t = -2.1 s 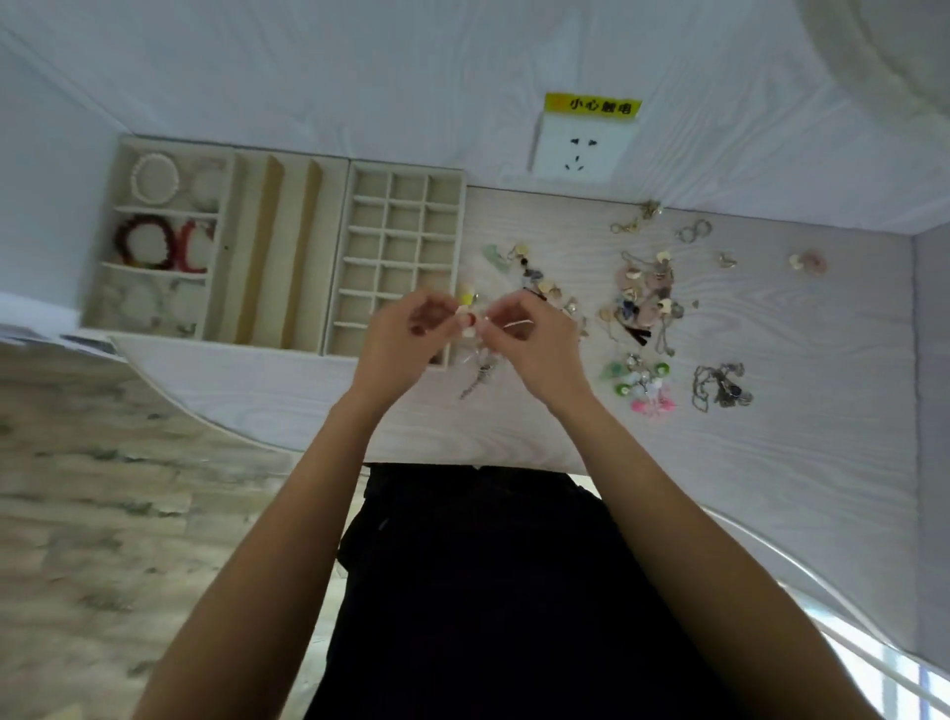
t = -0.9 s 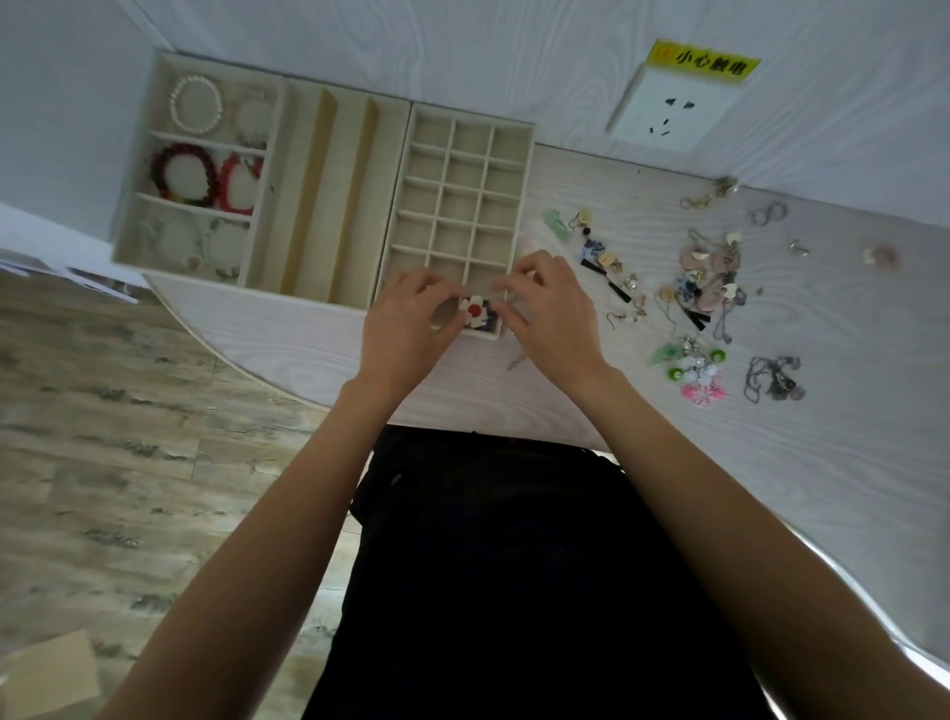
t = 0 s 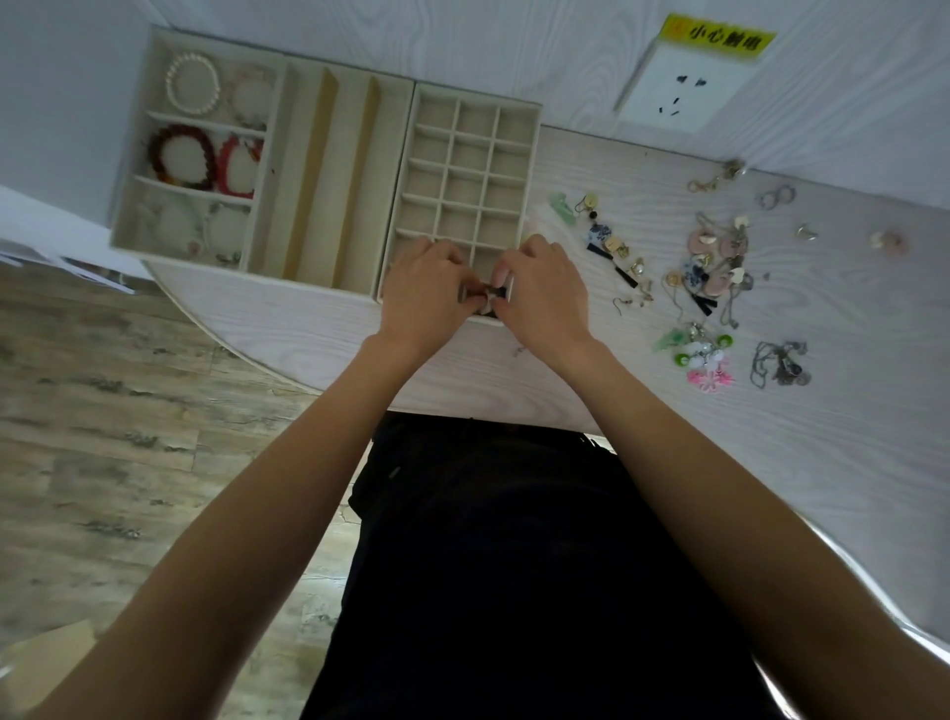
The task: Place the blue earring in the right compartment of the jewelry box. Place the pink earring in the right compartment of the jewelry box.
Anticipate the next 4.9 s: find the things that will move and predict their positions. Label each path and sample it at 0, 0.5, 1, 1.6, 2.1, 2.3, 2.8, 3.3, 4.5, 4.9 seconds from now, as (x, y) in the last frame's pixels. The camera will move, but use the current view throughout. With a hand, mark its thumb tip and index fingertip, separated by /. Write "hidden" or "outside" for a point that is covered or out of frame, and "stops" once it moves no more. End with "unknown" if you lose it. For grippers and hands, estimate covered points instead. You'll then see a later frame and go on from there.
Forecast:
pink earring: (701, 379) (701, 379) (701, 379) (701, 379) (706, 380) (690, 376) (679, 383) (671, 369) (448, 293) (444, 293)
left hand: (485, 293)/(477, 282) (472, 297)/(465, 289) (457, 302)/(472, 302) (484, 296)/(502, 294) (694, 393)/(710, 381) (663, 391)/(683, 383) (671, 385)/(672, 379) (659, 374)/(663, 371) (413, 308)/(436, 291) (405, 300)/(426, 286)
right hand: (497, 294)/(496, 285) (524, 303)/(509, 290) (519, 303)/(503, 291) (567, 311)/(548, 296) (718, 388)/(716, 365) (728, 392)/(730, 366) (674, 400)/(685, 377) (687, 371)/(683, 379) (476, 297)/(468, 291) (474, 304)/(465, 298)

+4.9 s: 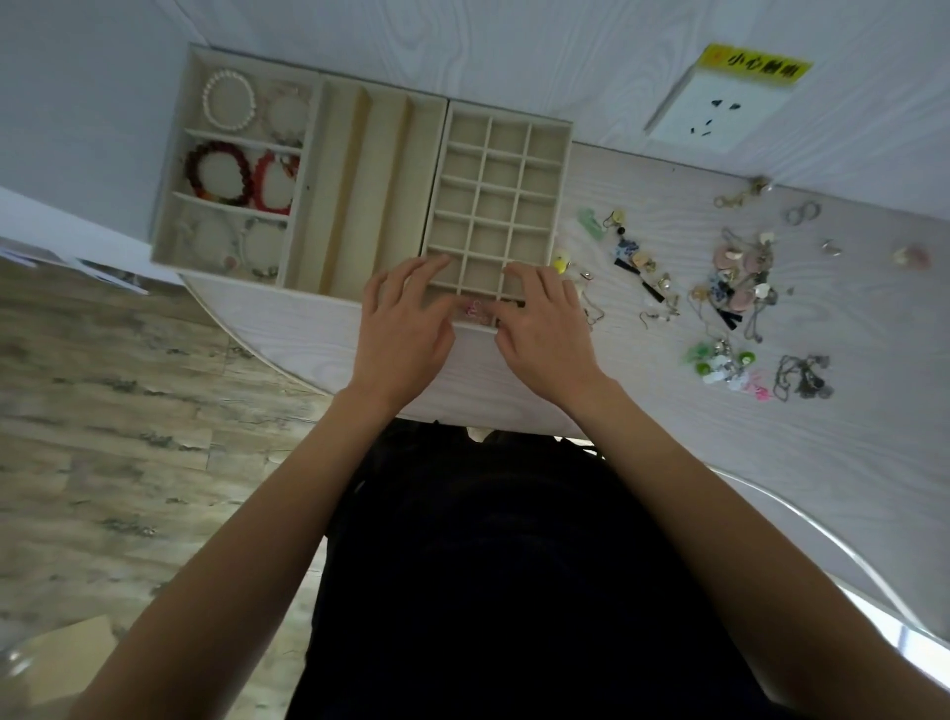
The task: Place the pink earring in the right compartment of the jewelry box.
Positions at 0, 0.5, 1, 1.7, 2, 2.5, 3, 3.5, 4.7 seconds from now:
pink earring: (760, 390) (760, 390) (757, 382) (769, 381) (573, 317) (472, 304) stops
left hand: (438, 315)/(458, 301) (443, 329)/(463, 305) (510, 351)/(513, 329) (516, 339)/(523, 334) (503, 336)/(507, 328) (444, 322)/(443, 304) (460, 316)/(457, 314) (462, 332)/(460, 317) (459, 327)/(461, 318)
right hand: (507, 320)/(495, 313) (496, 332)/(491, 323) (768, 398)/(768, 370) (768, 376)/(777, 374) (574, 319)/(575, 314) (478, 281)/(478, 290) (492, 300)/(491, 303) (498, 305)/(499, 307) (502, 311)/(495, 312)

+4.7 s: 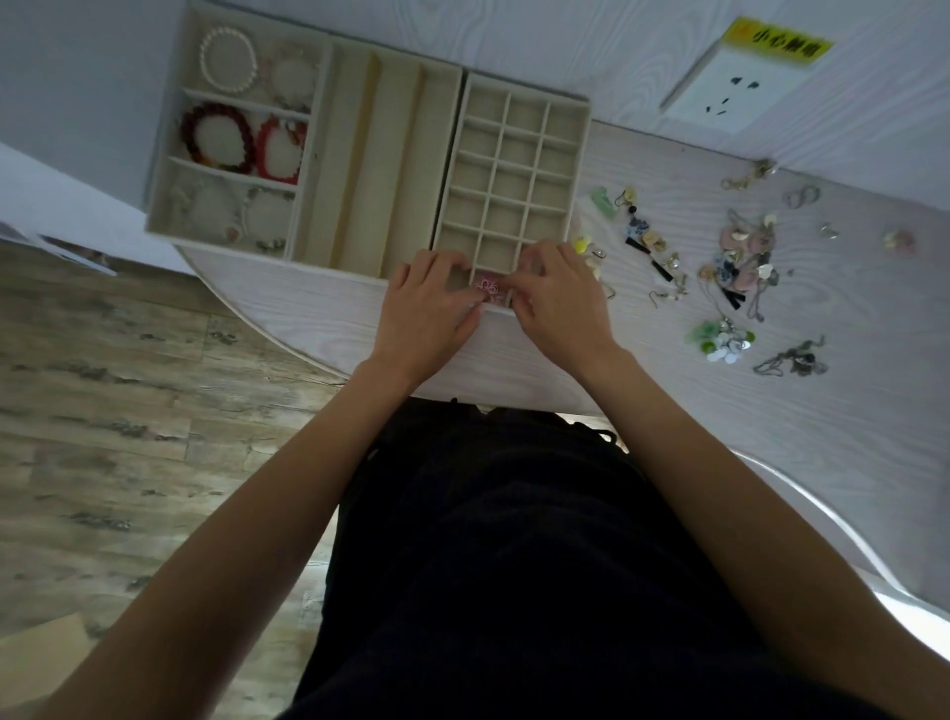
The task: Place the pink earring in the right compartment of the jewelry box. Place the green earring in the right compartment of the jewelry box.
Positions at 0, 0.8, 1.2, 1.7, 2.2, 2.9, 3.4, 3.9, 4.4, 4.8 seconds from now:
green bead earring with white petals: (711, 349) (714, 349) (682, 351) hidden hidden (452, 283) stops
green bead earring with white petals: (745, 338) (745, 338) (748, 347) (682, 324) (453, 278) (455, 277) (442, 266) stops
left hand: (474, 303)/(475, 295) (725, 354)/(740, 324) (679, 351)/(693, 345) (534, 328)/(535, 293) (424, 294)/(421, 259) (437, 296)/(442, 287) (428, 286)/(427, 280) (427, 285)/(440, 277) (417, 295)/(438, 277) (508, 317)/(526, 291)
right hand: (520, 287)/(509, 289) (760, 366)/(754, 336) (759, 347)/(750, 330) (668, 330)/(670, 315) (456, 276)/(451, 268) (470, 272)/(476, 286) (460, 280)/(458, 272) (468, 276)/(456, 280) (458, 272)/(451, 279) (618, 312)/(606, 305)

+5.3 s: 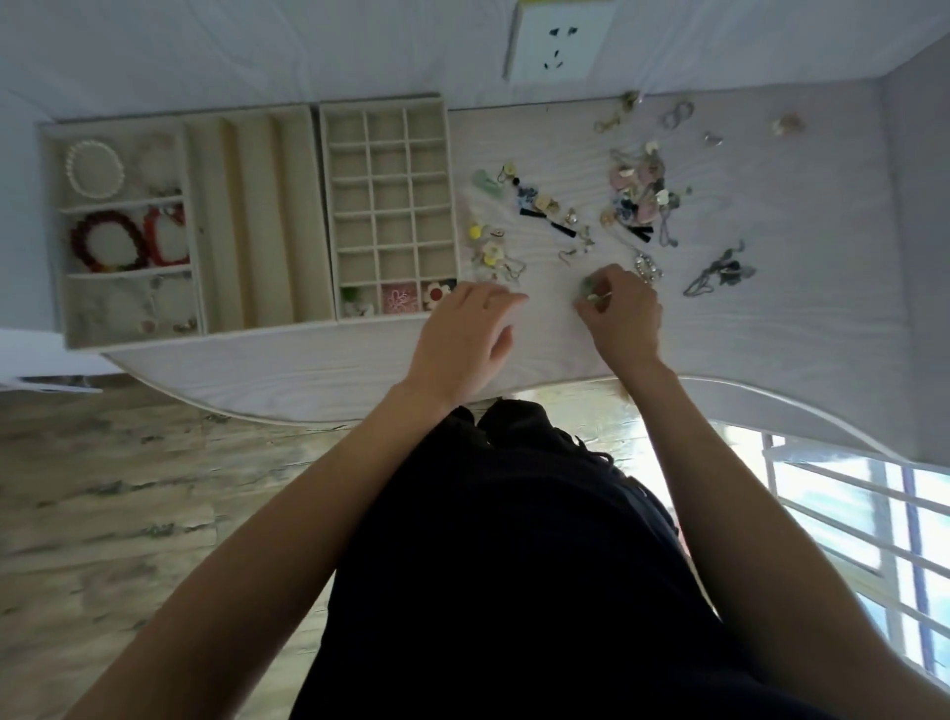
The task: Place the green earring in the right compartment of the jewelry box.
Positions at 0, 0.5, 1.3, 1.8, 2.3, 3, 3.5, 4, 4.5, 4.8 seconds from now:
green and white flower earring: (595, 291) (583, 297) (494, 282) (367, 294) (365, 298) (359, 300) (361, 295) (358, 296) (366, 301) (368, 301)
pale green translucent earring: (588, 285) (617, 267) (611, 276) stops
left hand: (507, 324)/(520, 292) (579, 305)/(577, 269) (500, 285)/(490, 272) (362, 293)/(370, 274) (351, 323)/(357, 313) (336, 329)/(346, 316) (349, 313)/(356, 306) (333, 322)/(343, 313) (341, 334)/(357, 311) (340, 335)/(357, 313)
right hand: (581, 296)/(589, 286) (607, 275)/(612, 270) (505, 290)/(497, 258) (383, 307)/(376, 300) (370, 280)/(371, 280) (363, 297)/(372, 285) (369, 294)/(359, 278) (368, 306)/(369, 292) (368, 287)/(366, 286) (366, 282)/(365, 278)

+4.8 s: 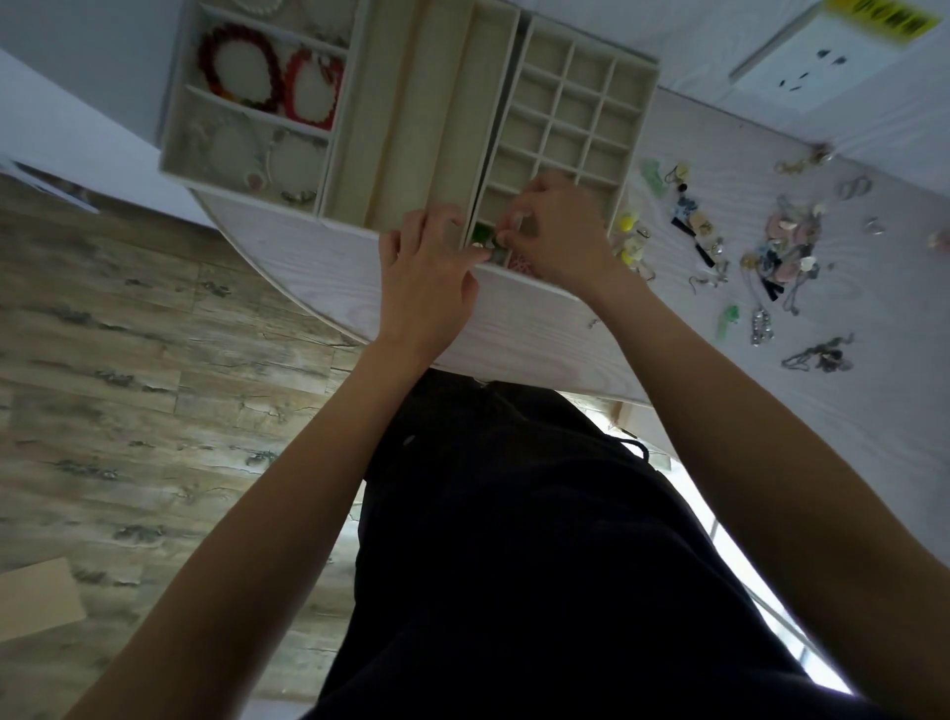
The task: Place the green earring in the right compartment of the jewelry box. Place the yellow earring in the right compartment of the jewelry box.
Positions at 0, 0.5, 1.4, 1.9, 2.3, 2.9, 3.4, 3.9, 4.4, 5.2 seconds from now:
yellow earring: (631, 254) (631, 254) (631, 254) (642, 248) (651, 244) (665, 237) (548, 182) (539, 173) stops
left hand: (456, 273)/(481, 257) (465, 265)/(489, 252) (450, 272)/(474, 241) (566, 258)/(573, 230) (625, 229)/(622, 219) (490, 211)/(479, 156) (488, 179)/(483, 144) (481, 176)/(483, 142) (483, 176)/(483, 142) (482, 185)/(483, 141)
right hand: (503, 230)/(500, 224) (535, 221)/(524, 217) (527, 253)/(509, 243) (641, 269)/(622, 255) (639, 251)/(634, 245) (658, 236)/(653, 221) (554, 172)/(541, 164) (545, 165)/(539, 155) (543, 172)/(550, 171) (632, 224)/(628, 211)

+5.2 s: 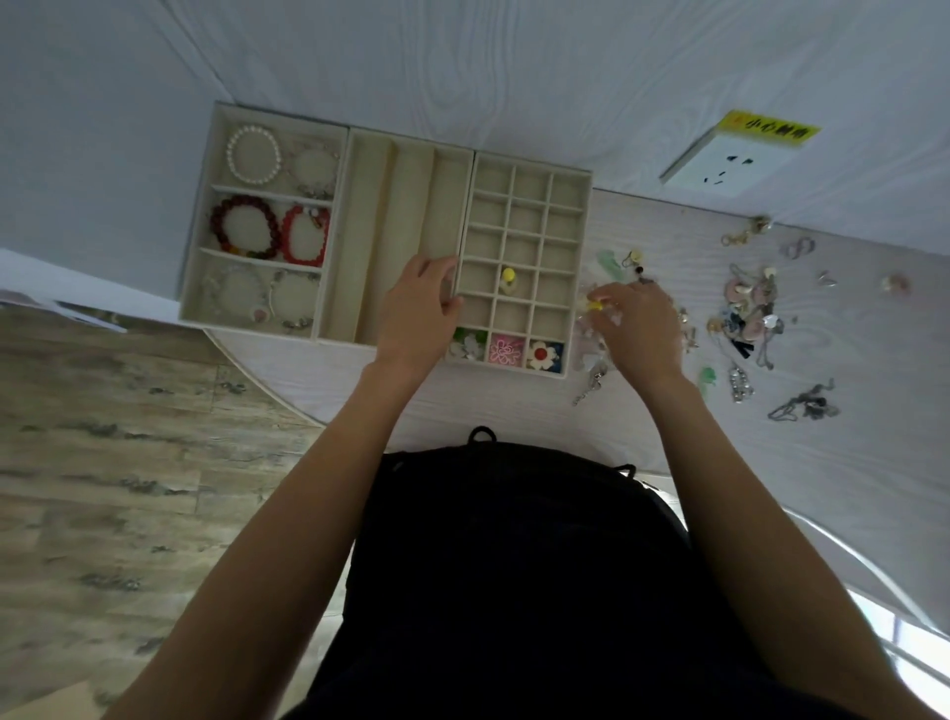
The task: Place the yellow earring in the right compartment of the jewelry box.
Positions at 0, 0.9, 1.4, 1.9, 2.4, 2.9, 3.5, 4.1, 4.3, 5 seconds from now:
yellow earring: (595, 304) (533, 281) (527, 281) (524, 284) (522, 281) (514, 279) (515, 278) (513, 283) (513, 283) hidden
pale green translucent earring: (610, 264) (610, 264) (610, 264) (610, 264) (610, 264) (610, 264) (610, 264) (610, 264) (613, 269) (642, 245)
left hand: (457, 294)/(454, 257) (459, 295)/(456, 258) (459, 294)/(455, 258) (459, 295)/(456, 257) (459, 293)/(455, 257) (458, 292)/(454, 256) (459, 293)/(455, 256) (504, 304)/(505, 272) (598, 278)/(612, 246) (622, 241)/(621, 238)
right hand: (598, 308)/(594, 296) (516, 274)/(522, 273) (528, 278)/(526, 276) (519, 289)/(514, 278) (532, 268)/(519, 265) (513, 282)/(526, 271) (514, 267)/(531, 273) (634, 275)/(636, 262) (619, 275)/(627, 265) (651, 253)/(668, 251)

